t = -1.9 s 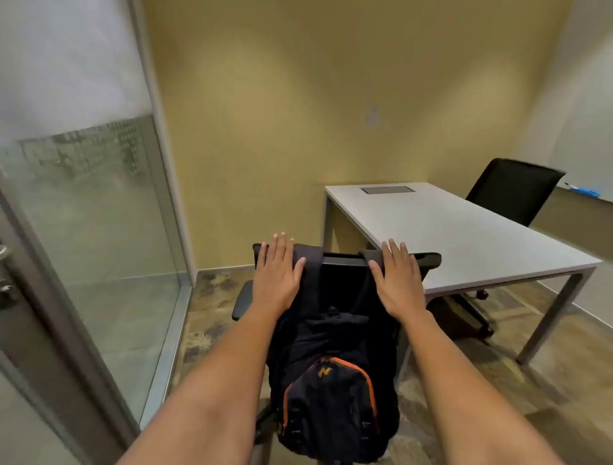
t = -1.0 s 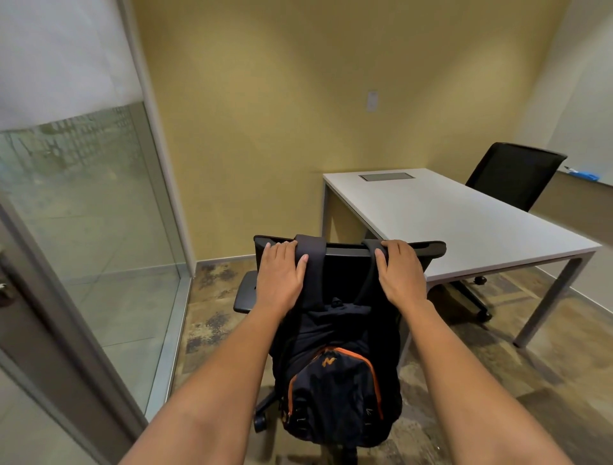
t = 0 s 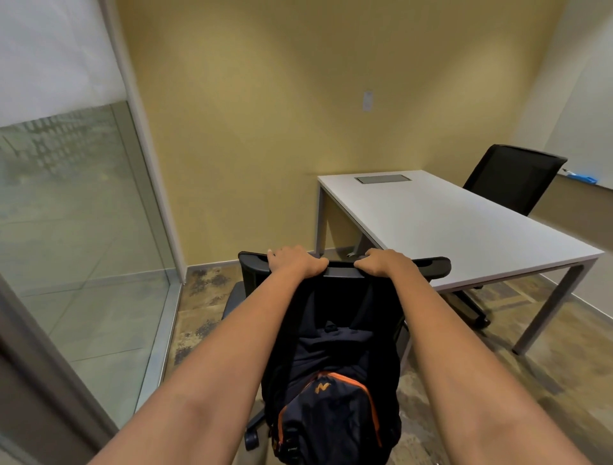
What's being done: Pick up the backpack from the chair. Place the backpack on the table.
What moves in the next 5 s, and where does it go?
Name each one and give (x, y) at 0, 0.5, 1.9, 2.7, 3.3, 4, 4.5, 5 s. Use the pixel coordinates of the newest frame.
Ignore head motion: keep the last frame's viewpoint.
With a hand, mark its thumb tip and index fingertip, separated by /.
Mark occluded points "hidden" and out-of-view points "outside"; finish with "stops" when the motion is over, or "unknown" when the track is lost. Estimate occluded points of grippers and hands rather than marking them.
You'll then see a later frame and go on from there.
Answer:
black backpack with orange trim: (330, 395) (336, 390) (358, 395) (315, 403) (267, 425) (129, 386) (104, 301) (126, 218)
left hand: (322, 259)/(297, 256) (310, 258)/(299, 258) (317, 258)/(291, 254) (286, 261)/(275, 267) (239, 287)/(225, 294) (164, 217)/(166, 223) (100, 213)/(107, 224) (122, 166)/(121, 166)
right hand: (357, 264)/(369, 254) (374, 258)/(372, 255) (471, 288)/(457, 278) (422, 302)/(416, 301) (322, 310)/(326, 304) (150, 266)/(164, 276) (92, 153)/(96, 159) (137, 94)/(143, 103)

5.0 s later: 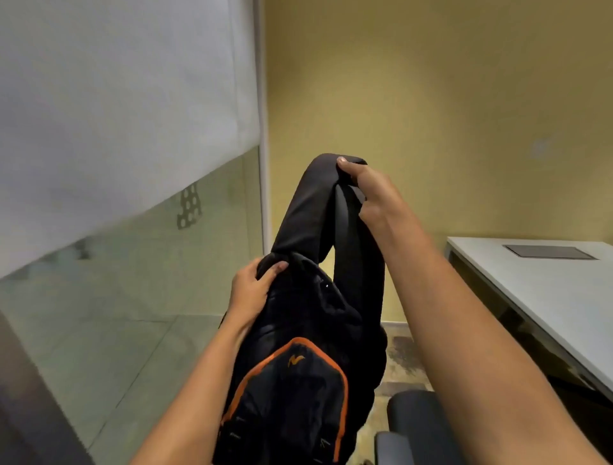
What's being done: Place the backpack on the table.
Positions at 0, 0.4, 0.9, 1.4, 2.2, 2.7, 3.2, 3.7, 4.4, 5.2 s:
black backpack with orange trim: (297, 379) (315, 304) (335, 252) (358, 227) (411, 208) (446, 200) (483, 197) (507, 184) (502, 201) (510, 203)
left hand: (285, 262)/(285, 262) (312, 205)/(310, 205) (333, 166)/(332, 169) (359, 155)/(356, 163) (400, 150)/(397, 160) (429, 162)/(430, 162) (469, 149)/(466, 155) (489, 144)/(486, 150) (488, 164)/(480, 167) (497, 164)/(488, 163)
right hand: (333, 161)/(332, 171) (375, 172)/(385, 186) (410, 200)/(398, 211) (399, 202)/(395, 203) (452, 168)/(452, 174) (490, 156)/(487, 158) (539, 155)/(537, 161) (556, 142)/(552, 146) (539, 168)/(543, 172) (549, 168)/(553, 173)

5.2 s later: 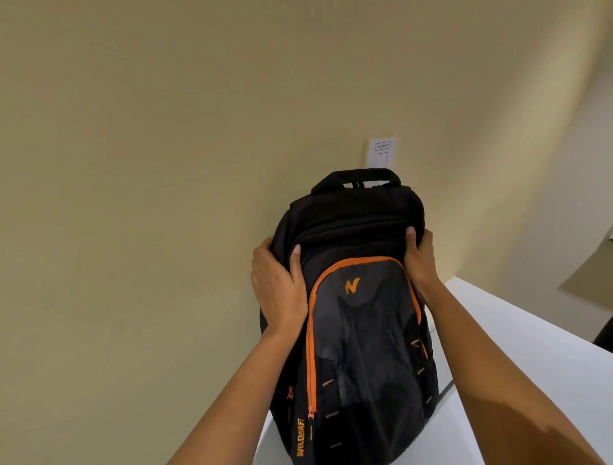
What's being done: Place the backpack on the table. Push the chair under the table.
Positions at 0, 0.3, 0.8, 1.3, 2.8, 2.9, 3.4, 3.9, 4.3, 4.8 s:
left hand: (295, 244)/(273, 239) (327, 283)/(304, 250) (312, 299)/(303, 265) (328, 299)/(308, 261) outside outside outside unknown
right hand: (411, 225)/(414, 227) (404, 251)/(418, 244) (383, 297)/(411, 272) (419, 294)/(438, 267) outside outside outside unknown

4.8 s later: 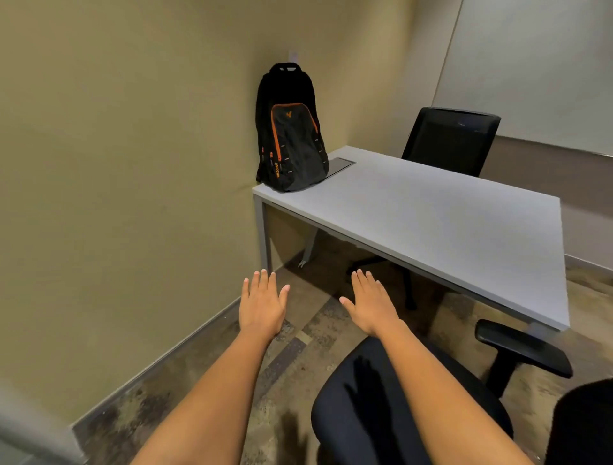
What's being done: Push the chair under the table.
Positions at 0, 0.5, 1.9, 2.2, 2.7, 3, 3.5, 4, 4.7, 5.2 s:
black wheeled office chair: (450, 407) (450, 407) (450, 407) (450, 407) (450, 407) (450, 407) (450, 407) (450, 407) outside outside
left hand: (285, 284)/(271, 270) (328, 316)/(306, 296) outside outside outside outside outside outside outside outside
right hand: (342, 295)/(355, 269) (386, 321)/(395, 287) outside outside outside outside outside outside outside outside

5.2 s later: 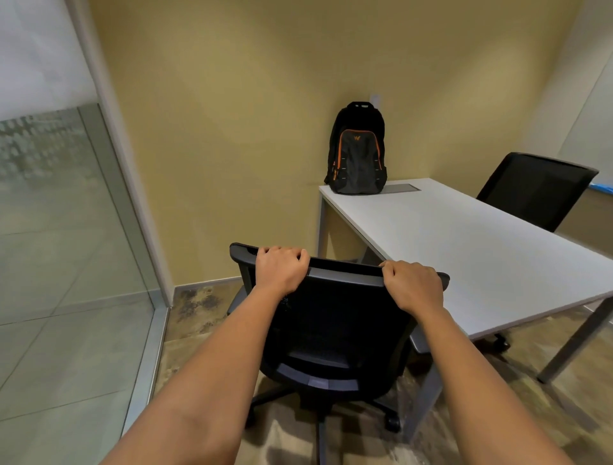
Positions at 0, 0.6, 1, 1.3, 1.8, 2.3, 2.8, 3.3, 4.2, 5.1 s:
black wheeled office chair: (330, 334) (324, 301) (326, 286) (325, 280) (324, 266) (327, 256) (323, 253) (322, 249) (346, 238) (350, 235)
left hand: (300, 249)/(296, 265) (289, 212)/(289, 225) (291, 197)/(291, 211) (290, 189)/(296, 196) (288, 176)/(293, 186) (294, 168)/(296, 179) (288, 175)/(290, 176) (293, 159)/(299, 169) (323, 155)/(325, 163) (327, 153)/(333, 159)
right hand: (392, 261)/(388, 272) (360, 227)/(359, 243) (352, 212)/(350, 223) (340, 203)/(341, 208) (327, 192)/(330, 202) (323, 183)/(325, 193) (306, 176)/(313, 183) (306, 172)/(310, 181) (339, 165)/(342, 174) (343, 164)/(345, 174)

